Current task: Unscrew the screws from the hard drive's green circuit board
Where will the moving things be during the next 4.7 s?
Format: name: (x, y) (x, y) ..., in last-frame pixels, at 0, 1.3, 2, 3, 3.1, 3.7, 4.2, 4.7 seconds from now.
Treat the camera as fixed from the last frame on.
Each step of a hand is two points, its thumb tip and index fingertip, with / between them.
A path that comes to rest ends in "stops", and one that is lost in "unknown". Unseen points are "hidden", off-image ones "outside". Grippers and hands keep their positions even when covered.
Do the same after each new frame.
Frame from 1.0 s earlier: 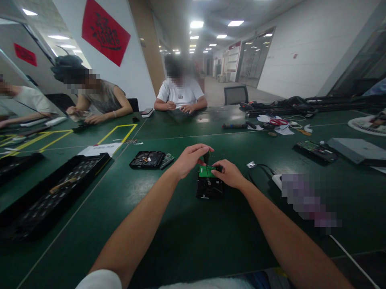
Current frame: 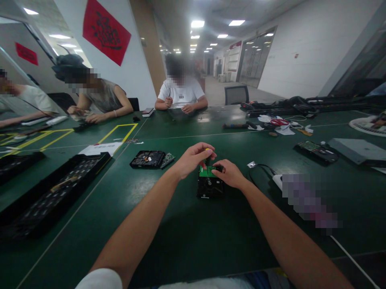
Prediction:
left hand: (213, 151)/(215, 150) (211, 149)/(212, 148) (206, 146)/(211, 148) (209, 147)/(213, 153) (208, 147)/(213, 152) (213, 153)/(215, 153) (211, 151)/(215, 154) (210, 147)/(214, 153)

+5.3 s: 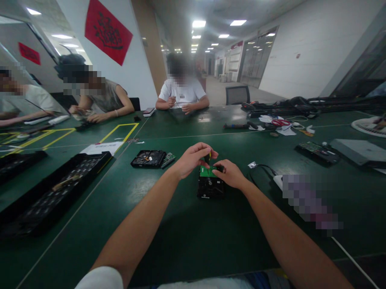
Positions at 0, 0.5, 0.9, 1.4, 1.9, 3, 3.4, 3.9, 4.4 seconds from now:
yellow and black screwdriver: (207, 158) (208, 157) (206, 157) (209, 155) (207, 155) (200, 153) (191, 163) hidden hidden
left hand: (212, 150)/(214, 152) (210, 148)/(213, 150) (214, 153)/(217, 153) (214, 151)/(214, 149) (211, 148)/(212, 146) (205, 142)/(205, 142) (207, 148)/(207, 150) (205, 174)/(195, 177) (199, 201)/(201, 173)
right hand: (214, 171)/(214, 166) (214, 171)/(215, 166) (215, 171)/(214, 167) (215, 170)/(214, 166) (215, 170)/(215, 166) (220, 159)/(215, 154) (219, 162)/(218, 161) stops

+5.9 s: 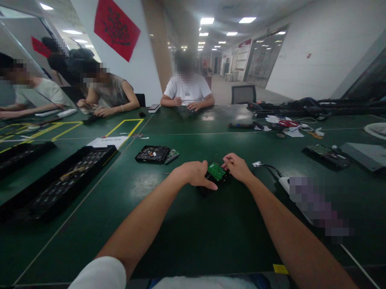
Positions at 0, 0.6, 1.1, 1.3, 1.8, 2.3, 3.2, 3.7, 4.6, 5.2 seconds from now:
black hard drive with green circuit board: (211, 177) (218, 187) (218, 187) (218, 187) (218, 187) (219, 187) (218, 187) (212, 183) (212, 182) (208, 180)
left hand: (218, 190)/(207, 169) (206, 201)/(217, 171) (206, 201)/(210, 177) (206, 201)/(210, 177) (206, 201)/(210, 176) (206, 200)/(211, 176) (206, 200)/(211, 176) (206, 176)/(212, 160) (207, 194)/(213, 169) (207, 182)/(210, 163)
right hand: (224, 160)/(224, 161) (221, 163)/(220, 163) (219, 172)/(219, 173) (219, 174)/(219, 174) (220, 173)/(219, 174) (219, 173)/(219, 173) (219, 171)/(218, 169) (225, 162)/(224, 160) (224, 164)/(223, 167) (221, 162)/(220, 167)

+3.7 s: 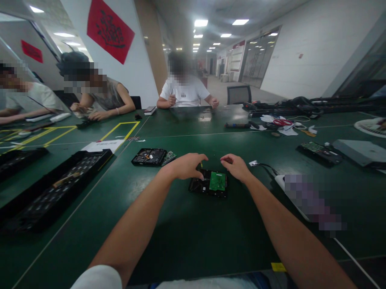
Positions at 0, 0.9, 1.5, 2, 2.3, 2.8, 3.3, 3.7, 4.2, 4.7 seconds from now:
yellow and black screwdriver: (201, 165) hidden hidden (197, 146) (200, 148) (200, 148) (200, 148) (200, 149) (204, 149) (205, 150)
left hand: (203, 176)/(209, 160) (205, 195)/(210, 169) (204, 182)/(208, 163) (203, 147)/(205, 137) (207, 149)/(207, 140) (206, 150)/(206, 141) (206, 150)/(205, 141) (206, 150)/(206, 141) (208, 153)/(210, 140) (213, 155)/(212, 146)
right hand: (222, 162)/(221, 160) (221, 164)/(220, 167) (218, 162)/(217, 167) (215, 172)/(215, 171) (215, 173)/(215, 170) stops

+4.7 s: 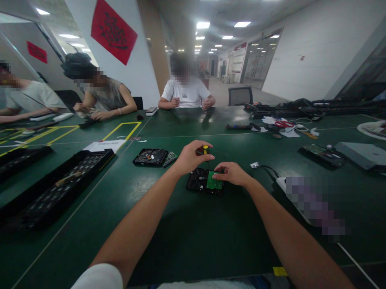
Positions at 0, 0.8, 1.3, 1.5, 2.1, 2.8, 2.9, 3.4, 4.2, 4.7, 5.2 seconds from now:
left hand: (213, 157)/(212, 147) (211, 155)/(215, 143) (209, 149)/(214, 141) (209, 149)/(212, 141) (209, 150)/(217, 138) (215, 153)/(212, 147) (217, 155)/(210, 148) (213, 149)/(218, 145) (216, 151)/(218, 150) (211, 145)/(216, 147) (212, 147)/(214, 147)

